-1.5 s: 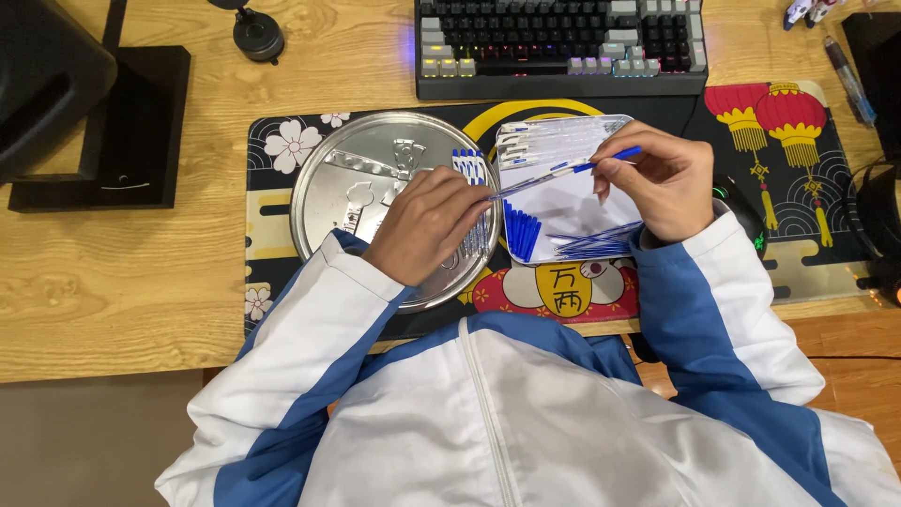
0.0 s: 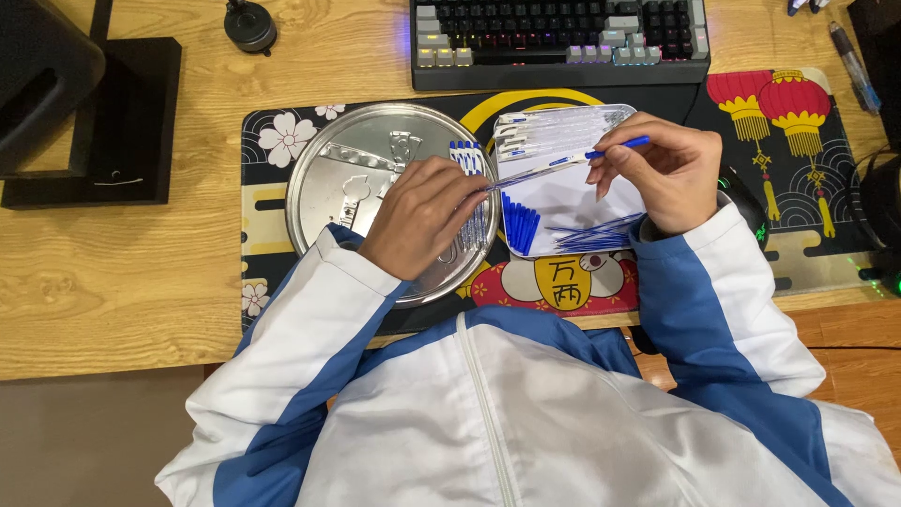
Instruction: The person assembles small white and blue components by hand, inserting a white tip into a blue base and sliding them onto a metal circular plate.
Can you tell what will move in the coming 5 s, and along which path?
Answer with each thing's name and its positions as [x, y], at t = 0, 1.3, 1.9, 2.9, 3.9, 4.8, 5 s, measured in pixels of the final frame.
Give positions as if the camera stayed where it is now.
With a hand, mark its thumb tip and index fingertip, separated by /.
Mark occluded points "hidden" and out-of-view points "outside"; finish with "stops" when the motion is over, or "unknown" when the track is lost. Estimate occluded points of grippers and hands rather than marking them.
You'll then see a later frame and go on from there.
clear pen barrel with white clip: [535, 173] [542, 199] [551, 202] [441, 191] [449, 192] hidden hidden
blue pen plunger: [619, 146] [603, 198] [603, 193] [441, 148] [443, 144] [444, 136] [444, 136]
clear pen barrel with white clip: [546, 154] [546, 154] [546, 154] [546, 154] [543, 145] [542, 152] [532, 190]
left hand: [480, 197]/[489, 185] [489, 205]/[498, 193] [496, 221]/[506, 207] [451, 215]/[438, 162] [445, 189]/[442, 162] [465, 178]/[481, 154] [492, 189]/[503, 149]
right hand: [606, 146]/[598, 147] [590, 203]/[558, 204] [540, 210]/[522, 201] [558, 196]/[529, 165] [557, 172]/[545, 159] [540, 157]/[537, 151] [523, 196]/[515, 185]

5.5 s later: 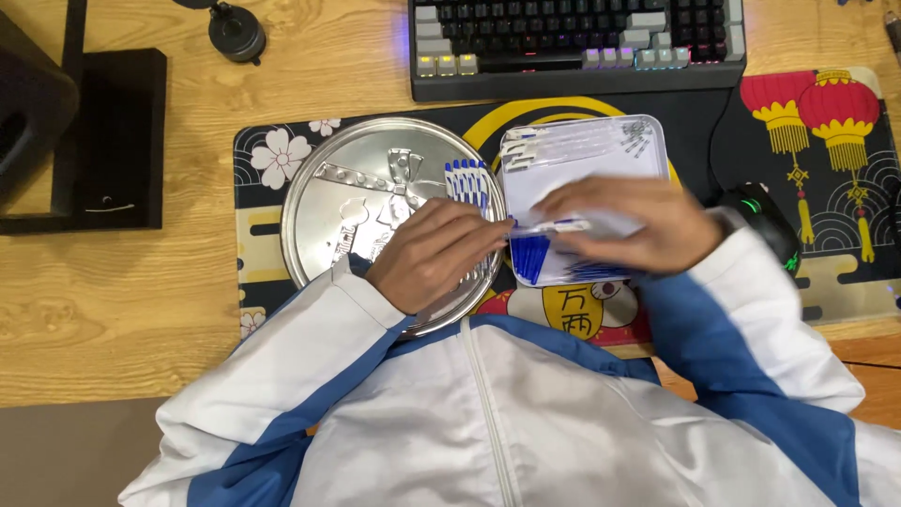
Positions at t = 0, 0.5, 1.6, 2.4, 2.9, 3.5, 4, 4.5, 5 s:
clear pen barrel with white clip: [539, 230] [532, 218] [519, 212] [513, 212] [509, 212] [515, 210] stops
small metal spring: hidden hidden hidden [641, 145] [639, 134] [572, 207] [575, 205] [576, 205] hidden
left hand: [497, 249]/[515, 227] [494, 230]/[504, 210] [482, 225]/[490, 206] [480, 224]/[491, 205] [481, 225]/[490, 205] [479, 224]/[490, 210] stops
right hand: [557, 239]/[549, 224] [650, 139]/[655, 120] [640, 159]/[640, 147] [651, 164]/[646, 147] [656, 153]/[648, 133] [576, 209]/[583, 196] [586, 202]/[593, 194] [591, 201]/[597, 193] [575, 228]/[584, 211]

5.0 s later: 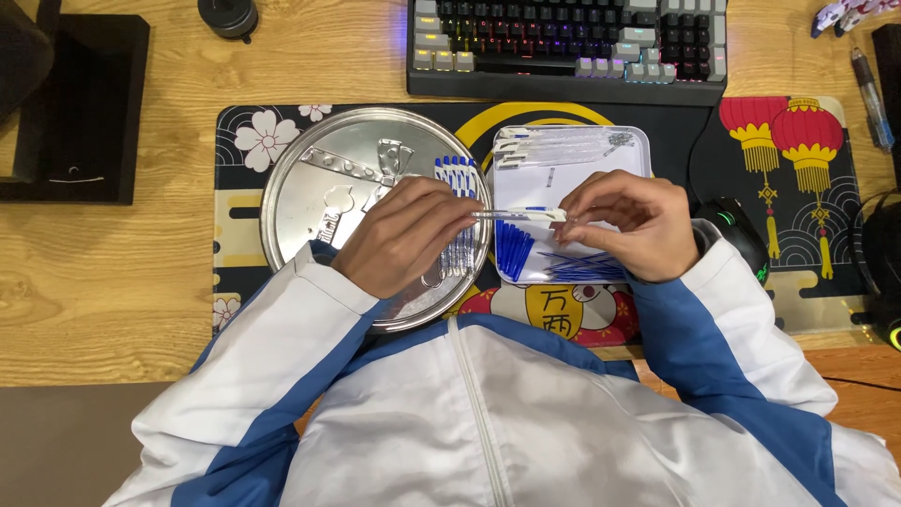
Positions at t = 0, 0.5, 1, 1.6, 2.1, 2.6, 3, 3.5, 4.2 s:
clear pen barrel with white clip: [512, 214] [490, 209] [498, 212] stops
thin blue ink refill: hidden [598, 259] [597, 256] [607, 214] [647, 198] [636, 201] [578, 211] [506, 212] hidden
right hand: [566, 230]/[575, 214] [576, 272]/[577, 254] [576, 261]/[577, 254] [599, 213]/[594, 201] [632, 207]/[608, 210] [619, 208]/[595, 214] [560, 243]/[542, 204] [543, 267]/[537, 254] [541, 263]/[531, 248]

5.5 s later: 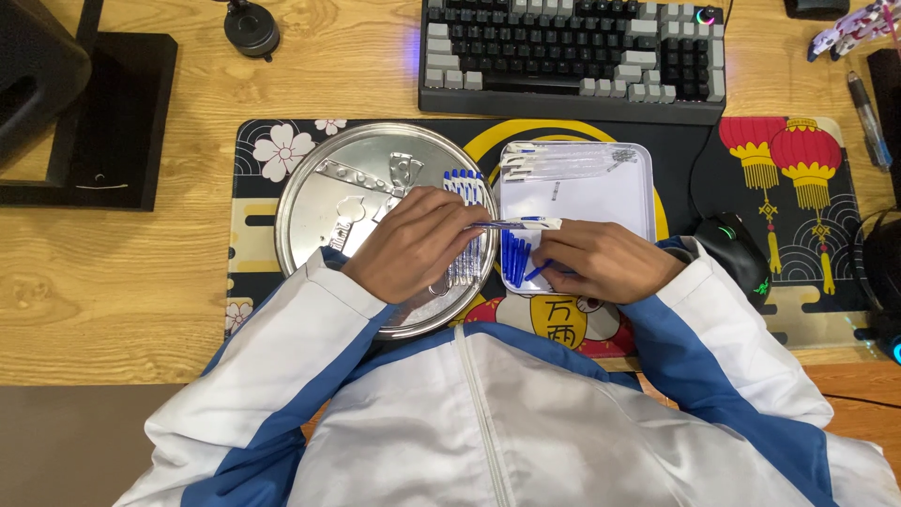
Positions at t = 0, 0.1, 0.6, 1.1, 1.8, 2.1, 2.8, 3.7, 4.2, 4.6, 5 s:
blue pen plunger: [541, 269] [541, 266] [588, 228] [593, 225] [552, 235] [578, 214] [584, 216] [589, 211] [582, 212] [582, 215] [589, 225]
left hand: [473, 231]/[489, 211] [473, 231]/[489, 211] [472, 232]/[490, 213] [478, 231]/[484, 213] [463, 223]/[482, 214] [463, 218]/[480, 204] [463, 218]/[478, 203] [463, 213]/[477, 200] [463, 212]/[477, 199] [465, 214]/[480, 202] [467, 218]/[484, 206]
right hand: [545, 272]/[542, 263] [542, 274]/[540, 262] [595, 229]/[593, 226] [599, 228]/[597, 221] [556, 236]/[548, 241] [579, 219]/[574, 220] [583, 216]/[578, 220] [590, 210]/[585, 214] [582, 209]/[576, 213] [580, 213]/[574, 216] [584, 227]/[585, 216]

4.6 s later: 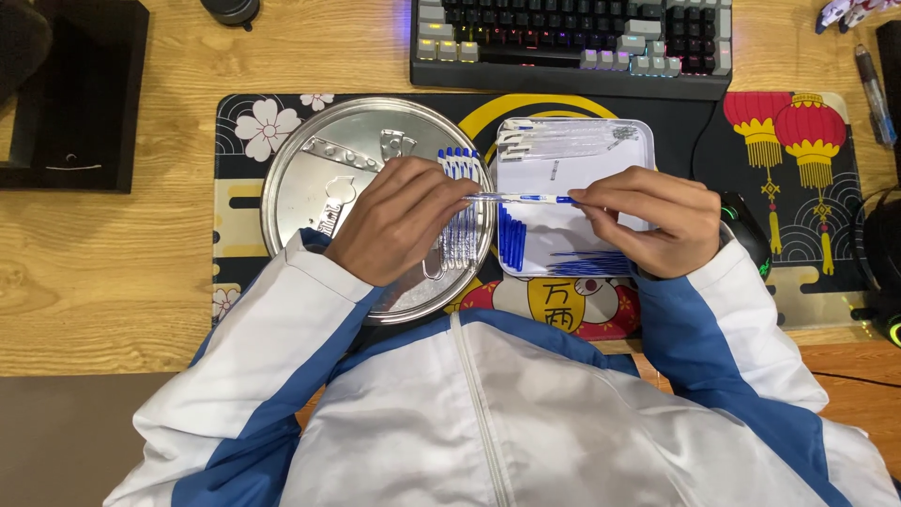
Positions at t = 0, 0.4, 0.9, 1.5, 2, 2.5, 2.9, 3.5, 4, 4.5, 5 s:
clear pen barrel with white clip: [505, 197] [504, 204] [508, 212] [510, 224] [507, 235] [509, 231] [521, 236] [517, 239] [509, 244] [427, 170] [433, 210]
blue pen plunger: [584, 200] [592, 211] [584, 217] [575, 243] [561, 263] [560, 244] [575, 244] [571, 247] [564, 251] [441, 113] [434, 158]
left hand: [461, 200]/[476, 187] [463, 204]/[481, 191] [461, 213]/[485, 200] [466, 216]/[490, 202] [468, 226]/[486, 220] [467, 228]/[488, 221] [479, 236]/[499, 224] [491, 250]/[500, 228] [486, 242]/[504, 224] [433, 189]/[427, 134] [433, 218]/[420, 169]
right hand: [582, 198]/[577, 201] [587, 213]/[588, 202] [565, 218]/[568, 222] [591, 250]/[548, 225] [578, 266]/[544, 240] [561, 248]/[543, 229] [538, 251]/[521, 225] [534, 253]/[518, 229] [575, 258]/[521, 240] [578, 199]/[548, 175] [575, 195]/[547, 196]

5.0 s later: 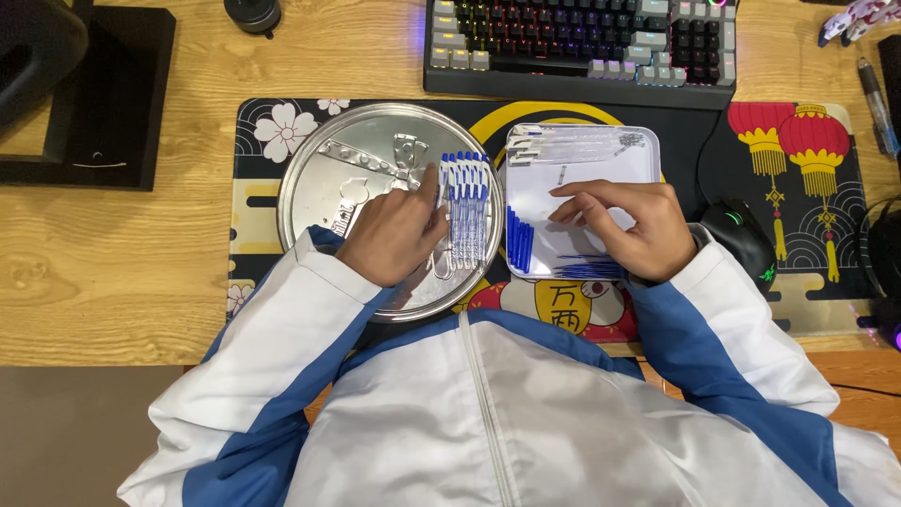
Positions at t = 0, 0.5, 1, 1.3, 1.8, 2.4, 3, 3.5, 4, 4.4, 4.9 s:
left hand: [444, 217]/[432, 170] [450, 210]/[442, 168] [446, 203]/[433, 170] [448, 205]/[437, 166] [455, 207]/[448, 171] [459, 203]/[444, 158] [450, 197]/[446, 162] [448, 198]/[441, 165] [446, 201]/[444, 168] [445, 204]/[445, 169] [444, 204]/[448, 158]
right hand: [583, 195]/[555, 196] [595, 193]/[581, 189] [590, 186]/[587, 177] [591, 187]/[587, 178] [632, 146]/[648, 91] [633, 136]/[666, 81] [640, 132]/[669, 83] [618, 154]/[622, 137] [584, 177]/[584, 168] stops

